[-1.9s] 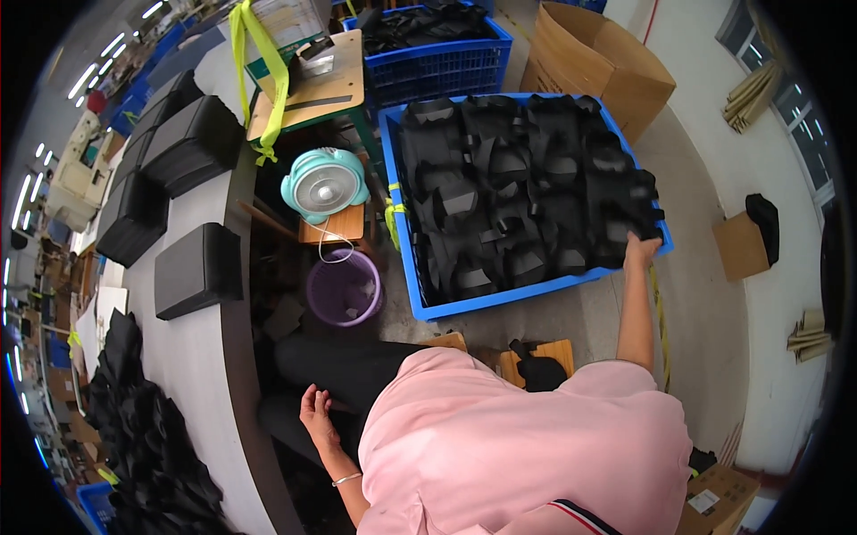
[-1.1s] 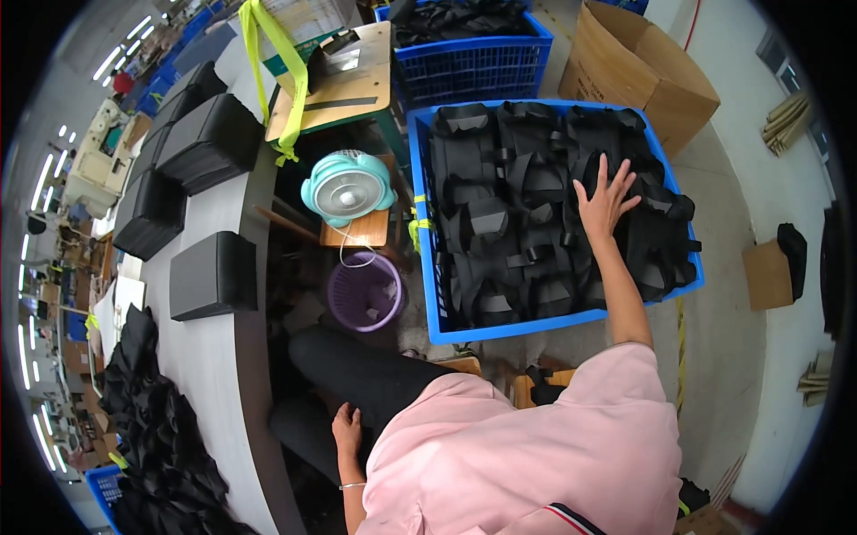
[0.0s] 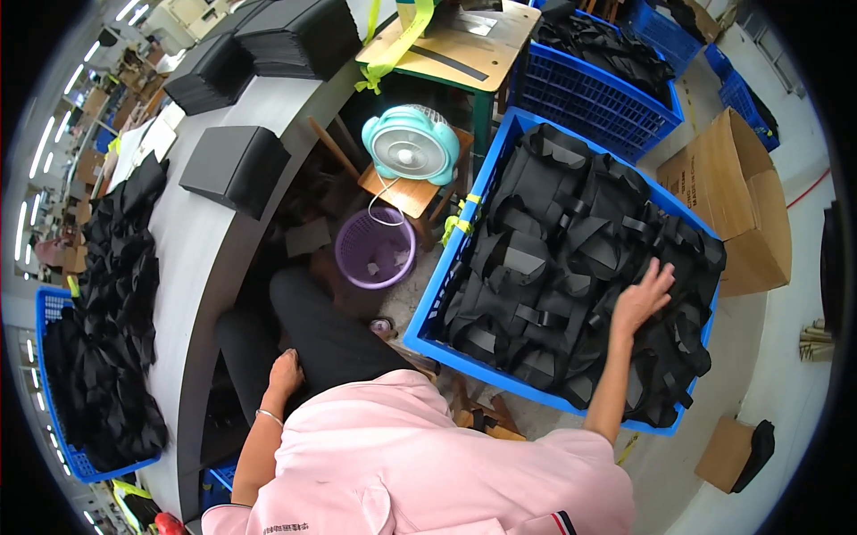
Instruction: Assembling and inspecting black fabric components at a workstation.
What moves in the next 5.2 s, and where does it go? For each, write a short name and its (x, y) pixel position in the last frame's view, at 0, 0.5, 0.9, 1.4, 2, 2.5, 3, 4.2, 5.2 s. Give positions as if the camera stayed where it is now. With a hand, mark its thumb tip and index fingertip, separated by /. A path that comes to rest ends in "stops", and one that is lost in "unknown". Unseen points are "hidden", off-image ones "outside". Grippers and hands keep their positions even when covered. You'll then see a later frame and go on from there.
black fabric cover with strap: hidden hidden hidden (104, 293) (107, 291) (97, 284) (221, 281) (252, 334) (182, 329)
left hand: (295, 367)/(294, 362) (312, 358)/(311, 352) (270, 324)/(270, 317) (124, 340)/(125, 336) (99, 304)/(97, 306) (75, 289)/(73, 288) (236, 335)/(231, 333) (210, 329)/(189, 320) (160, 287)/(166, 289)
right hand: (640, 285)/(656, 259) (586, 247)/(589, 218) (573, 244)/(594, 225) (323, 308)/(299, 289) (268, 356)/(244, 346) (245, 355)/(227, 347) (238, 303)/(228, 299) (227, 305)/(225, 296) (205, 394)/(202, 364)

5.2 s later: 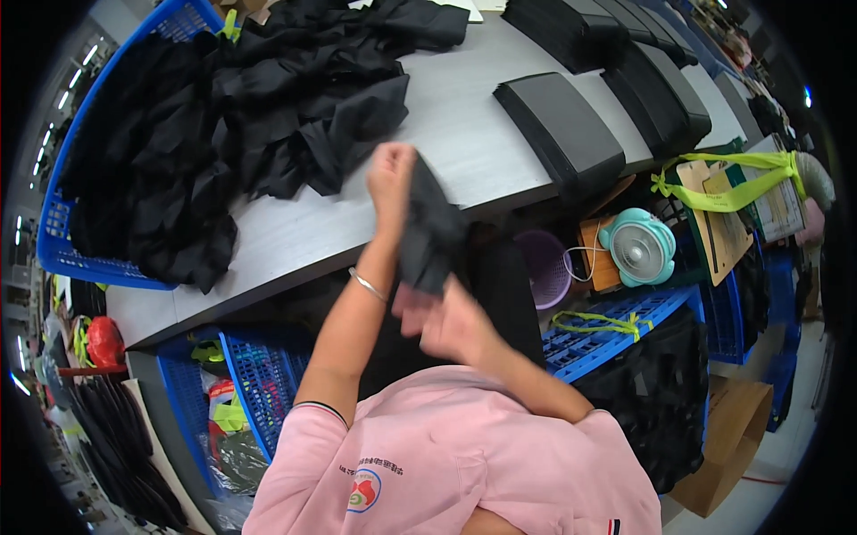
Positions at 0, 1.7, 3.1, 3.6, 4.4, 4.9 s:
black fabric cover with strap: (428, 230) (434, 287) (414, 374) (402, 396) (412, 386) (420, 368)
left hand: (409, 146)/(409, 153) (482, 251)/(483, 206) (445, 354)/(433, 309) (384, 377)/(377, 336) (395, 375)/(397, 337) (401, 351)/(406, 313)
right hand: (424, 335)/(414, 283) (465, 302)/(459, 301) (451, 339)/(451, 337) (466, 360)/(470, 375) (466, 371)/(460, 359) (509, 333)/(491, 332)

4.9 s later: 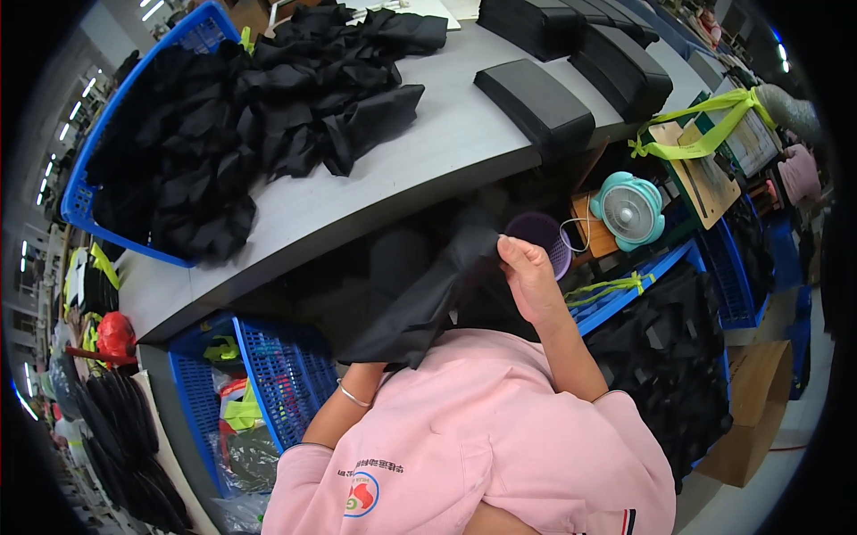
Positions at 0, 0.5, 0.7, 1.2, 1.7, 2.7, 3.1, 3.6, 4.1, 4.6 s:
black fabric cover with strap: (426, 297) (394, 206) (390, 199) (378, 180) (405, 177) (426, 102) (430, 106) (438, 115) (447, 118) (434, 104)
black fabric cover with strap: (370, 124) (370, 124) (370, 124) (370, 124) (370, 124) (340, 123) (352, 131) stops
left hand: (408, 289)/(410, 259) (388, 228)/(395, 208) (377, 230)/(386, 210) (375, 222)/(389, 209) (385, 212)/(399, 203) (363, 122)/(356, 115) (420, 125)/(414, 114) (420, 132)/(441, 131) (452, 158)/(452, 145) (437, 153)/(418, 137)
right hand: (502, 243)/(487, 247) (459, 200)/(457, 175) (437, 202)/(438, 190) (447, 169)/(450, 157) (473, 205)/(488, 197) (461, 148)/(478, 130) (475, 141)/(475, 125) (504, 140)/(485, 135) (476, 150)/(466, 143) (472, 147)/(480, 136)

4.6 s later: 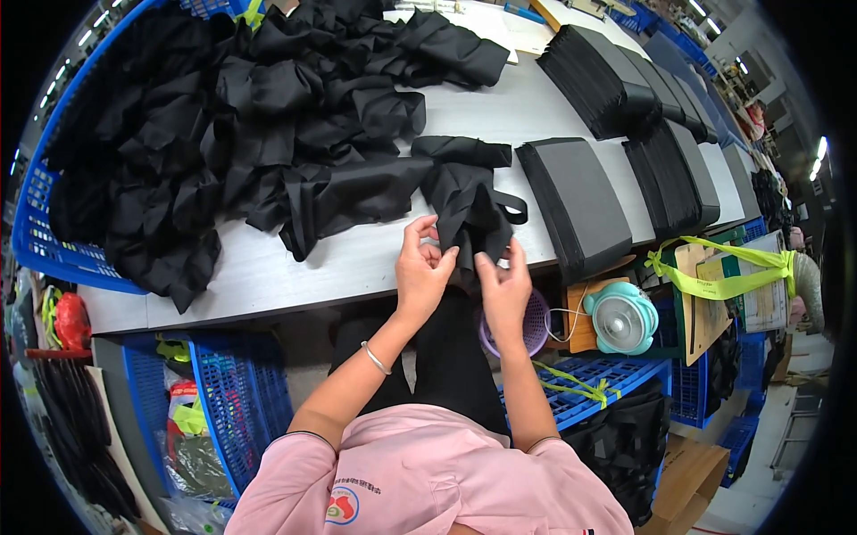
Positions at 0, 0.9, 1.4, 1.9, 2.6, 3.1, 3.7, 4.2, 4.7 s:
black fabric cover with strap: (466, 203) (441, 249) (441, 249) (441, 249) (459, 204) (474, 206) (508, 252) (492, 264) (475, 275)
dark gray foam insert: (584, 195) (591, 184) (614, 190) (404, 295) (469, 323) (470, 325) hidden hidden hidden
left hand: (448, 247)/(430, 219) outside (324, 514)/(345, 498) (418, 335)/(445, 287) (430, 258)/(422, 238) (417, 258)/(434, 237) (476, 331)/(502, 330) (448, 336)/(438, 294) (446, 331)/(467, 293)
right hand: (491, 254)/(504, 237) (590, 214)/(592, 215) (628, 268)/(631, 262) (455, 358)/(455, 354) (488, 356)/(484, 332) (491, 339)/(493, 315) (478, 313)/(484, 309) (499, 278)/(487, 263) (494, 283)/(484, 267)

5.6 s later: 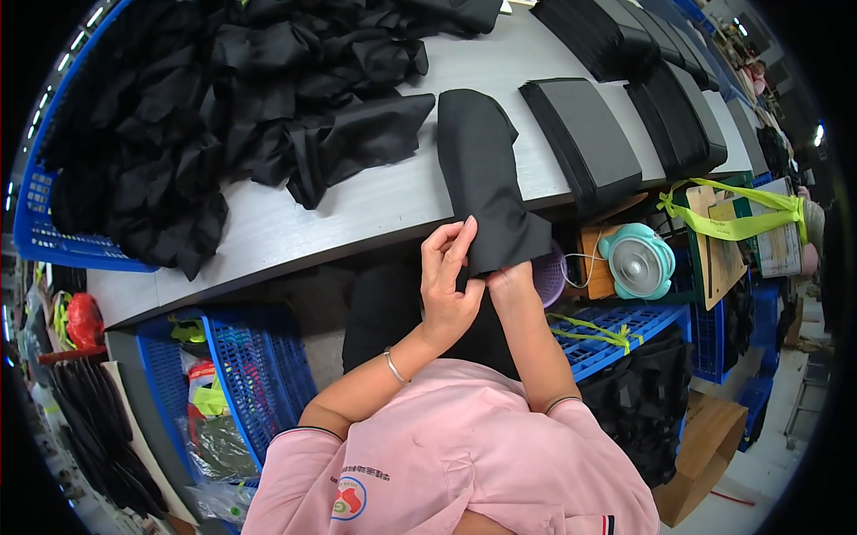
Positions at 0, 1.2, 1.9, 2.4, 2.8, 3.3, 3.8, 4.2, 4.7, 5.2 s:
black fabric cover with strap: (485, 181) (492, 161) (489, 179) (478, 256) (481, 293) (580, 355) (697, 433) hidden hidden hidden
black fabric cover with strap: (359, 140) (359, 140) (359, 140) (359, 140) (359, 140) (359, 140) (359, 140) (359, 140) (363, 141) (474, 160)
left hand: (467, 271)/(474, 223) (475, 252)/(483, 256) (437, 269)/(433, 266) (446, 262)/(452, 252) (422, 275)/(447, 276) (505, 388)/(518, 382) (458, 328)/(463, 321) (366, 215)/(360, 198) (303, 145)/(309, 129) (476, 254)/(493, 237)
right hand: (504, 207)/(488, 201) (462, 227)/(461, 206) (452, 244)/(459, 231) (547, 272)/(555, 264) (522, 297)/(515, 289) (603, 353)/(605, 339) (708, 452)/(716, 454) (578, 319)/(574, 308) (447, 299)/(439, 285) (459, 247)/(459, 243)

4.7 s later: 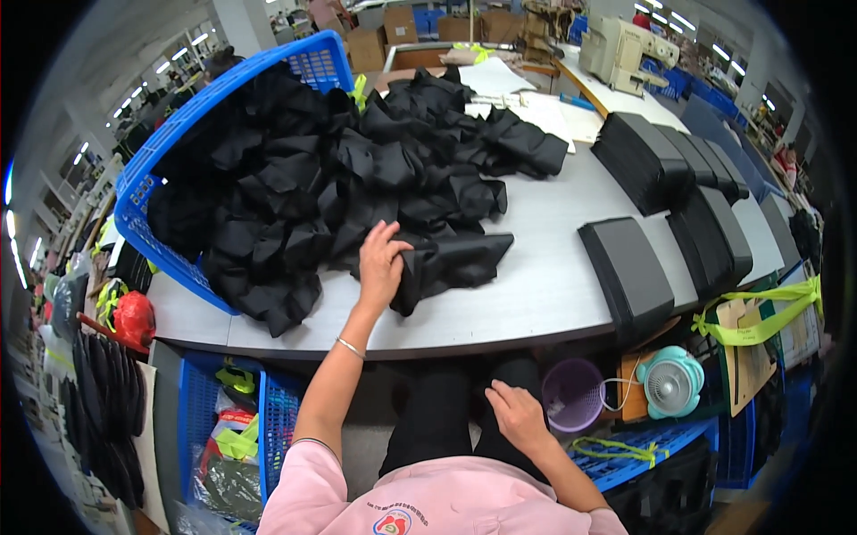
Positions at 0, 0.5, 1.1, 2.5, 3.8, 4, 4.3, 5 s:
black fabric cover with strap: (449, 263) (535, 291) (518, 356) (532, 329) (528, 430) (517, 447) (493, 405) (466, 415)
left hand: (400, 256)/(408, 244) (528, 366)/(543, 353) (560, 456)/(567, 455) (504, 314)/(509, 313) (517, 410)/(537, 414) (516, 448)/(537, 443) (495, 418)/(508, 402) (504, 398)/(506, 381)
right hand: (497, 404)/(493, 391) (513, 362)/(514, 359) (567, 466)/(566, 468) (510, 335)/(504, 329) (521, 358)/(516, 366) (471, 384)/(471, 394) (519, 378)/(502, 366) (529, 380)/(532, 370)

